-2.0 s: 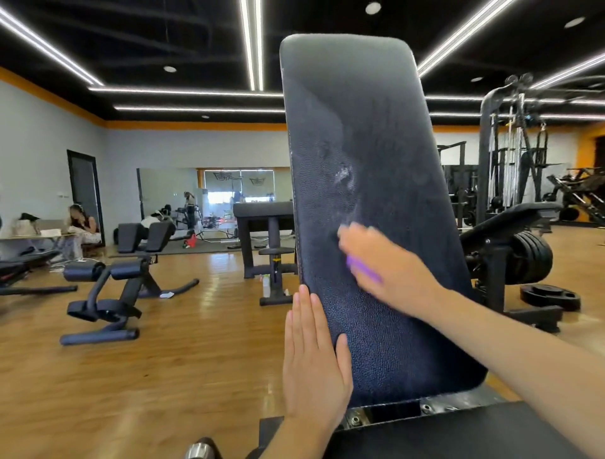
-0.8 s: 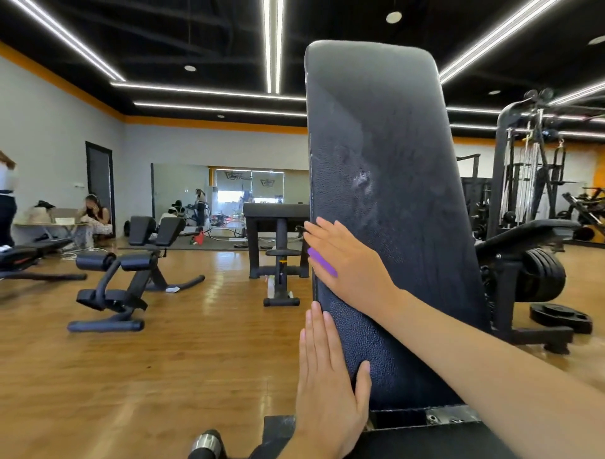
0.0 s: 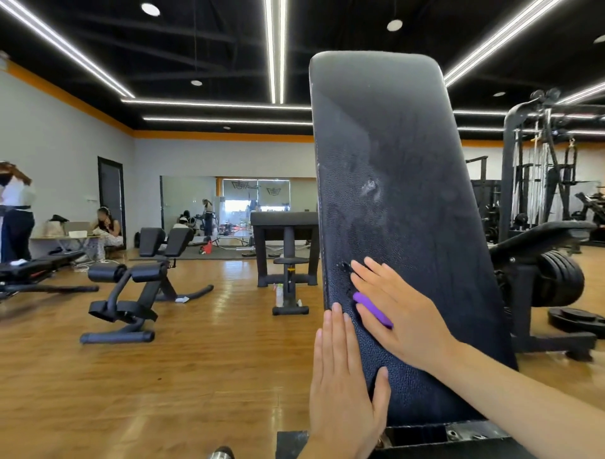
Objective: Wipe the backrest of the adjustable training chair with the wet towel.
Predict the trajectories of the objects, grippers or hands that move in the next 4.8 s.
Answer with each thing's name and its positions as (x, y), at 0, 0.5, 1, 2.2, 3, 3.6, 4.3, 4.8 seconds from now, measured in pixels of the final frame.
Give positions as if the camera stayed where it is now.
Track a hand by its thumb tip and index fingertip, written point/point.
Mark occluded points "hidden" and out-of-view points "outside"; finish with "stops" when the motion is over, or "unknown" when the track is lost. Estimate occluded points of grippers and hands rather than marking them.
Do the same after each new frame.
small purple towel: (373, 309) (364, 284) (373, 244) (372, 162) (344, 250) (351, 256) (353, 247) (358, 219)
left hand: (381, 367)/(344, 314) (380, 358)/(345, 310) (380, 357)/(345, 310) (377, 308)/(357, 266) (364, 311)/(333, 276) (362, 311)/(335, 274) (358, 300)/(336, 264) (354, 263)/(328, 221)
right hand: (358, 299)/(353, 270) (356, 276)/(352, 249) (366, 238)/(372, 214) (369, 158)/(375, 138) (332, 251)/(317, 231) (337, 251)/(323, 234) (342, 241)/(336, 221) (349, 213)/(343, 192)

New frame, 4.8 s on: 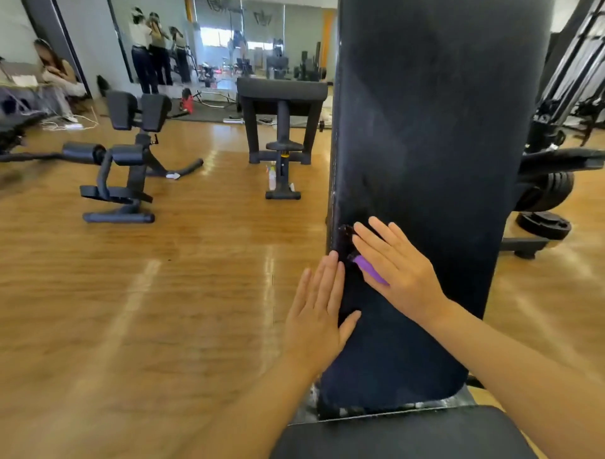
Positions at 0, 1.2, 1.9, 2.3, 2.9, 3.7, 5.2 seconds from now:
small purple towel: (370, 269) (401, 144) (389, 188) (383, 234) (389, 221) (362, 140) (352, 97)
left hand: (356, 304)/(336, 258) (356, 279)/(346, 226) (359, 275)/(349, 222) (360, 276)/(353, 221) (358, 275)/(352, 222) (358, 280)/(347, 225) (350, 283)/(356, 214)
right hand: (361, 253)/(358, 228) (397, 132)/(414, 104) (378, 175)/(398, 150) (366, 225)/(385, 202) (378, 211)/(392, 185) (353, 127)/(362, 99) (343, 83)/(336, 57)

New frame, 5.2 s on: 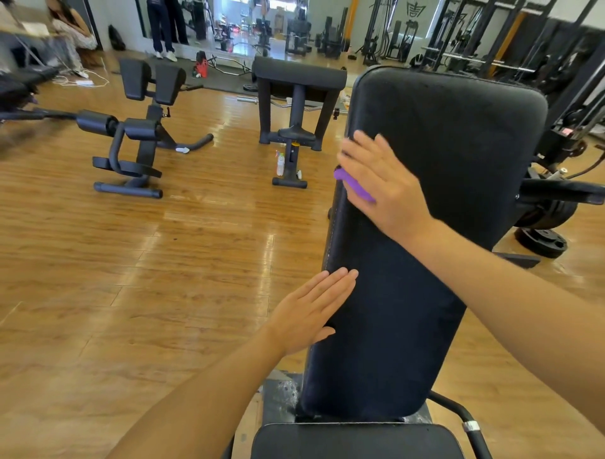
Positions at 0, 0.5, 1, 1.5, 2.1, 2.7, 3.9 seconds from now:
small purple towel: (354, 185) (349, 194) (350, 189) (357, 246) (357, 231) (382, 296) (475, 226)
left hand: (335, 324)/(347, 273) (332, 324)/(347, 274) (331, 325)/(346, 275) (327, 326)/(346, 275) (326, 324)/(345, 274) (338, 327)/(344, 283) (391, 219)/(392, 178)
right hand: (348, 173)/(345, 148) (343, 182)/(340, 160) (346, 176)/(342, 155) (349, 237)/(350, 214) (354, 223)/(347, 200) (373, 302)/(369, 276) (466, 227)/(461, 200)

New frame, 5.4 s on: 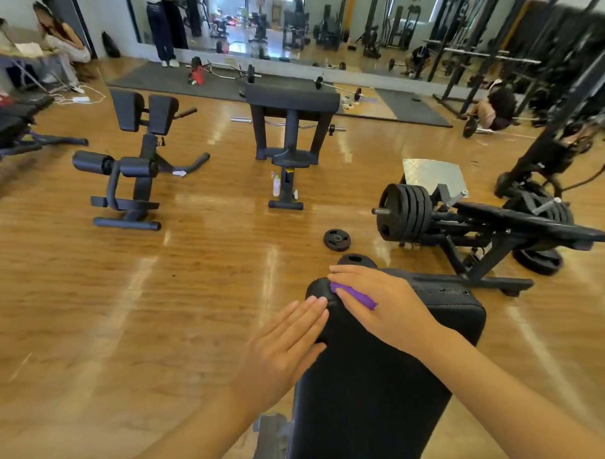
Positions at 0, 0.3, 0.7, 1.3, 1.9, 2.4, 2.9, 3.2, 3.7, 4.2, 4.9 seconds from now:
small purple towel: (354, 294) (375, 302) (359, 297) (381, 303) (369, 298) (402, 301) (419, 295) (422, 291) (417, 294) (457, 306) (427, 312)
left hand: (323, 339)/(325, 308) (323, 341)/(323, 309) (322, 342)/(322, 308) (342, 324)/(332, 291) (347, 301)/(341, 275) (349, 299)/(338, 276) (371, 305)/(358, 279) stops
right hand: (337, 292)/(324, 274) (363, 302)/(343, 284) (345, 297)/(327, 282) (382, 307)/(370, 285) (359, 292)/(356, 275) (397, 292)/(387, 278) (430, 301)/(420, 286) (413, 275)/(404, 271) (407, 279)/(392, 267) (442, 290)/(433, 272) (420, 289)/(408, 281)

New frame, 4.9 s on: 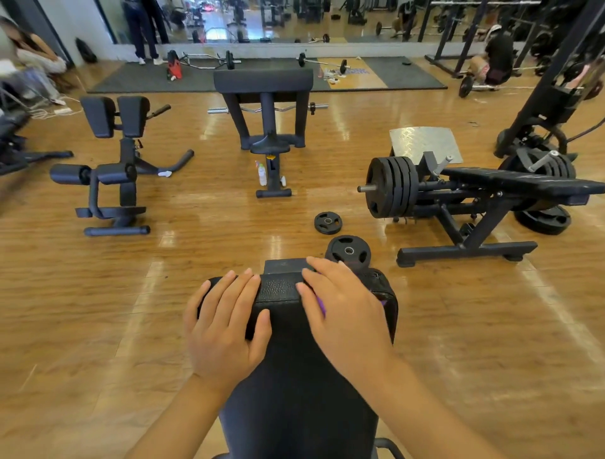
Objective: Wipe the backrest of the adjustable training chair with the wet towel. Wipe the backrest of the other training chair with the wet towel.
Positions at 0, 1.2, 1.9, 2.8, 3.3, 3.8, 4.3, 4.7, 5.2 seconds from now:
small purple towel: (322, 305) (338, 287) (273, 439) outside outside outside outside outside outside
left hand: (260, 302)/(253, 275) (258, 299)/(250, 274) outside outside unknown
right hand: (308, 280)/(307, 271) (319, 274)/(318, 278) (259, 442)/(249, 419) outside unknown

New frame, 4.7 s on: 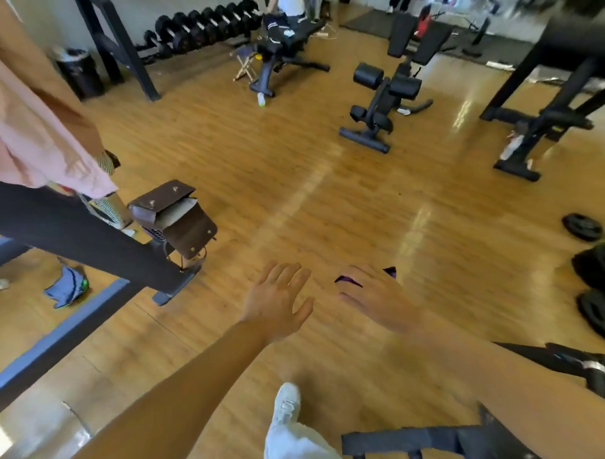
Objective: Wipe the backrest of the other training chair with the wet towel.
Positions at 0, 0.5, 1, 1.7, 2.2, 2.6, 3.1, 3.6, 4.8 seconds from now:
small purple towel: (357, 279) (443, 201) (564, 196) outside outside outside outside outside outside
left hand: (310, 297)/(303, 276) (399, 192)/(398, 180) (515, 175)/(526, 171) outside outside outside outside outside outside
right hand: (338, 289)/(339, 286) (422, 203)/(426, 206) (539, 190)/(545, 196) outside outside outside outside outside outside

